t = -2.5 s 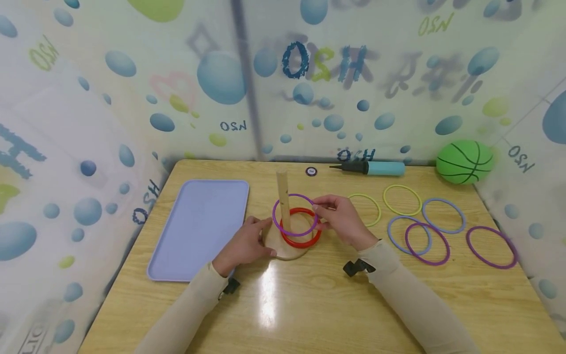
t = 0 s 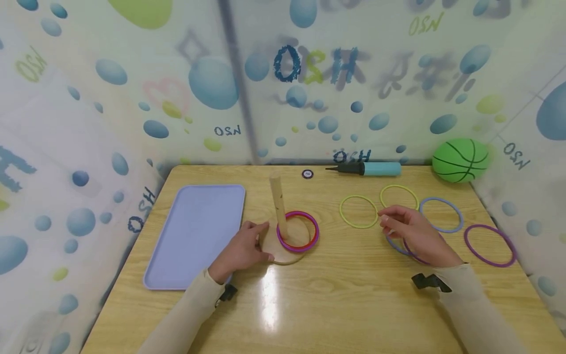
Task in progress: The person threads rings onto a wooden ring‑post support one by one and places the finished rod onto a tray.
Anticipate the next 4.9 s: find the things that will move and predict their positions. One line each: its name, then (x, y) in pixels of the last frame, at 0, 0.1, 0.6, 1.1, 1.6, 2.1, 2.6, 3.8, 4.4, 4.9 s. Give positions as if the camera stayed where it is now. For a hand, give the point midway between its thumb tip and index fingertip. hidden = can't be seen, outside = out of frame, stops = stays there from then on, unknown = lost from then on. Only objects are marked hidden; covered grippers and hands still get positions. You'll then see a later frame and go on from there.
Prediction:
purple ring: (425, 244) (425, 244) (425, 244) (426, 246) (418, 247) (409, 240) (398, 229) (336, 187) (285, 186) (287, 205)
right hand: (376, 217) (385, 218) (419, 220) (418, 229) (418, 229) (416, 223) (407, 216) (356, 177) (305, 177) (303, 195)

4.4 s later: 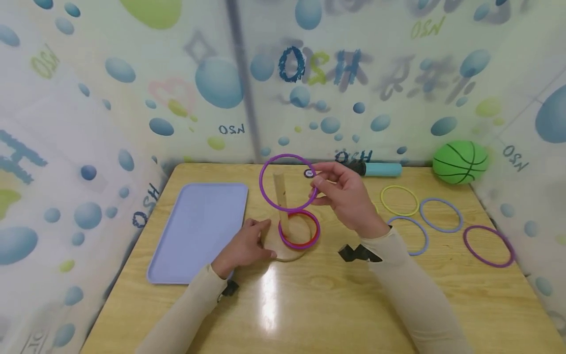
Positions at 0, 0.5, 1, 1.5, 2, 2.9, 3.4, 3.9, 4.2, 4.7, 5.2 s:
purple ring: (288, 183) (290, 203) (298, 217) (300, 227) stops
purple ring: (489, 246) (489, 246) (489, 246) (489, 246) (489, 246) (489, 246) (489, 246) (489, 246) (489, 246) (489, 248) (470, 256)
right hand: (308, 175) (305, 193) (309, 207) (309, 215) (310, 216) (384, 209) (428, 206) (466, 204) (476, 208) (471, 227) (465, 236)

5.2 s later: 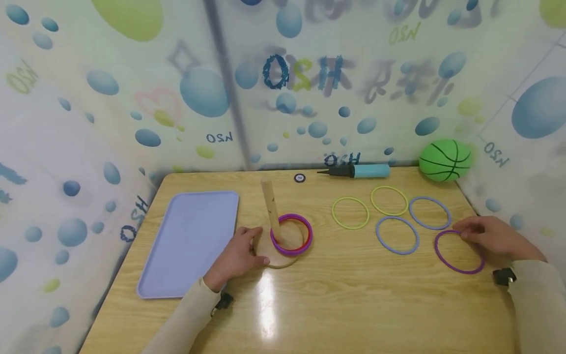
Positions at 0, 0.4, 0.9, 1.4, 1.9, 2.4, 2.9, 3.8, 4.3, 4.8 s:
purple ring: (459, 252) (446, 247) (421, 235) (390, 220) (345, 207) (317, 193) (283, 181) (283, 211) (290, 226) (291, 231)
right hand: (453, 233) (445, 229) (426, 216) (398, 205) (356, 189) (324, 167) (290, 157) (284, 191) (291, 206) (292, 211)

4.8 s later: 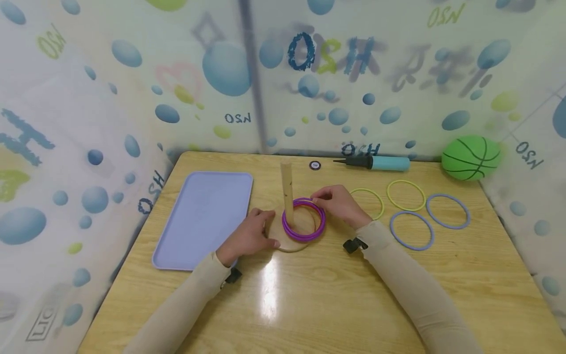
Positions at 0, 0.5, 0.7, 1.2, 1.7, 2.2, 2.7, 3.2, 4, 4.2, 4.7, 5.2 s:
yellow ring: (364, 205) (364, 205) (364, 205) (364, 205) (364, 205) (366, 206) (363, 209) (359, 204) (353, 185) (350, 181) (330, 165) (294, 169)
right hand: (307, 199) (315, 198) (322, 195) (349, 181) (362, 183) (361, 190) (363, 192) (364, 189) (364, 174) (363, 170) (351, 154) (314, 159)

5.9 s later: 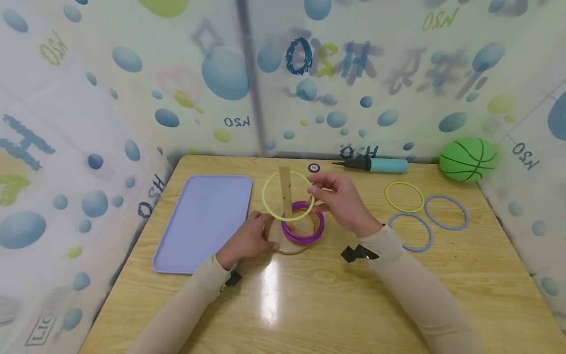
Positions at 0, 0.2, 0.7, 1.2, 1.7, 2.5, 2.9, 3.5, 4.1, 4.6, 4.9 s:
yellow ring: (288, 196) (292, 199) (302, 210) (304, 216) (303, 219) stops
right hand: (304, 184) (307, 188) (314, 199) (315, 204) (313, 208) (329, 199) (354, 188) (390, 178) (400, 175) (407, 186) (407, 190)

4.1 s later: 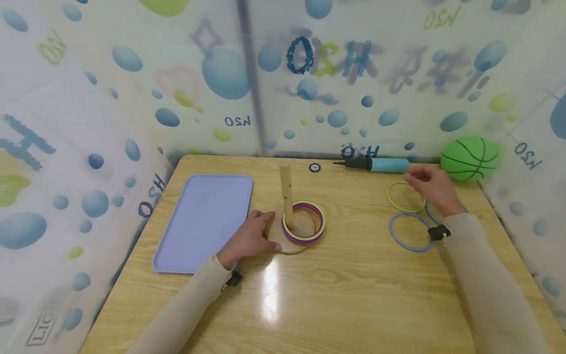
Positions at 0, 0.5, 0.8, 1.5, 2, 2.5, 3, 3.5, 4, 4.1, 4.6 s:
yellow ring: (406, 197) (406, 197) (402, 200) (395, 196) (389, 189) (375, 178) (349, 168) (306, 169) (294, 190) (295, 194) (302, 210)
right hand: (401, 175) (408, 186) (408, 190) (406, 189) (403, 183) (391, 173) (366, 162) (328, 161) (310, 182) (311, 186) (315, 201)

